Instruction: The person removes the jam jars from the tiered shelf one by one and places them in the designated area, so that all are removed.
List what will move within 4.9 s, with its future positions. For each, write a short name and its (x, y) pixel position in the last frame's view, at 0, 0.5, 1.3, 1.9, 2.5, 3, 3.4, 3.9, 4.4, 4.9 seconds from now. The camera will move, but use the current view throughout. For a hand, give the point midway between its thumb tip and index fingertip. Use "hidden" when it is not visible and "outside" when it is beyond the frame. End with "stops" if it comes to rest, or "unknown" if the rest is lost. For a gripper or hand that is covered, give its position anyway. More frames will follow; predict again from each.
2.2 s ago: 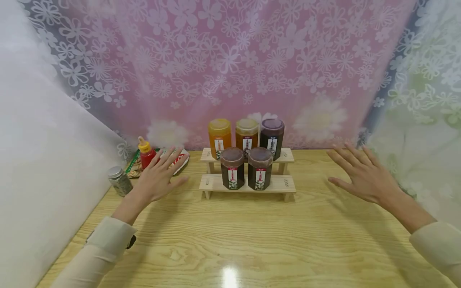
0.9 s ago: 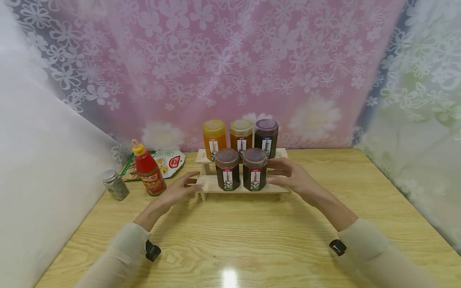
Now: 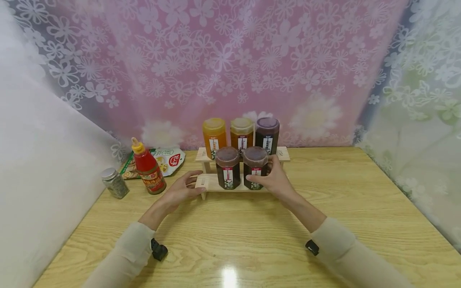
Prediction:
dark red jam jar: (255, 168) (261, 171) (286, 174) (314, 172) (339, 173) (344, 172) (346, 168) (350, 166) stops
right hand: (259, 167) (265, 167) (290, 172) (317, 167) (341, 167) (350, 165) (354, 161) (356, 162) unknown

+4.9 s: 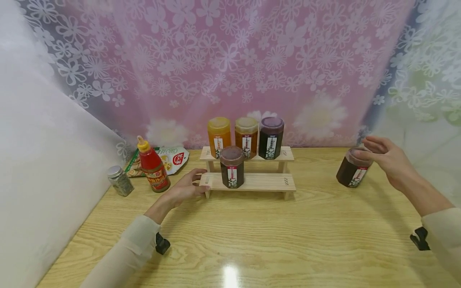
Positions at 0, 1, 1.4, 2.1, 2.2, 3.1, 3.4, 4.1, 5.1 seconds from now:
dark red jam jar: (232, 167) (232, 167) (232, 167) (232, 167) (232, 167) (232, 167) (232, 167) (236, 170) (288, 170)
right hand: (364, 142) (311, 161) (300, 163) (269, 170) (265, 171) (237, 171) (234, 169) (237, 171) (289, 170)

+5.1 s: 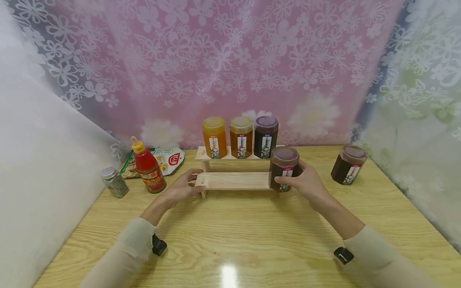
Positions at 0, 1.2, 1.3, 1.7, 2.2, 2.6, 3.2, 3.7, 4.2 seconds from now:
dark red jam jar: (283, 169) (319, 167) (319, 168) (320, 170) (317, 165) stops
right hand: (284, 168) (325, 163) (326, 164) (327, 165) (321, 163) (321, 160) (323, 142) (306, 136) (280, 138)

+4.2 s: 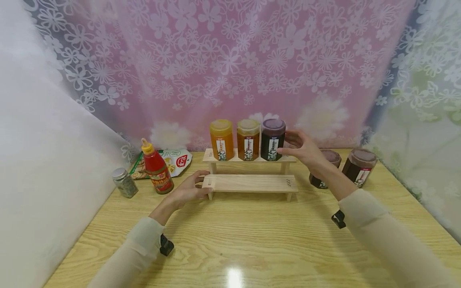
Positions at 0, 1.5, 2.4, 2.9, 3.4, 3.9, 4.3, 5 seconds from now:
dark purple jam jar: (272, 140) (281, 148) (296, 157) (313, 169) (334, 182) (354, 188) (365, 190) (375, 189)
right hand: (287, 140) (282, 149) (299, 158) (318, 169) (339, 180) (358, 185) (371, 186) (382, 185)

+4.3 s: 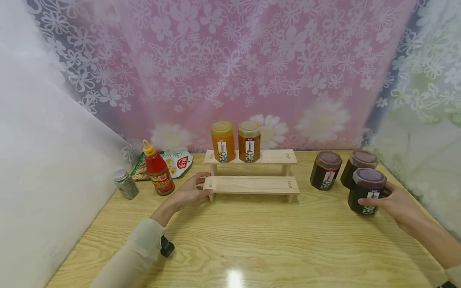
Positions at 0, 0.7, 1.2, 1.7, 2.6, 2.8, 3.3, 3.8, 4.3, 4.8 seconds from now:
dark purple jam jar: (367, 191) (375, 190) (377, 190) stops
right hand: (372, 187) (383, 186) (382, 187) unknown

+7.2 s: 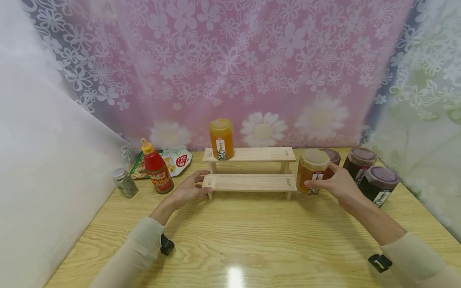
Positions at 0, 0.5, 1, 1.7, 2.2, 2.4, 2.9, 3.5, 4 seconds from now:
amber jam jar: (313, 172) (325, 186) (333, 188) stops
right hand: (312, 172) (325, 184) (333, 186) (336, 184) (341, 171) (347, 164) (345, 154) (302, 149) (271, 148)

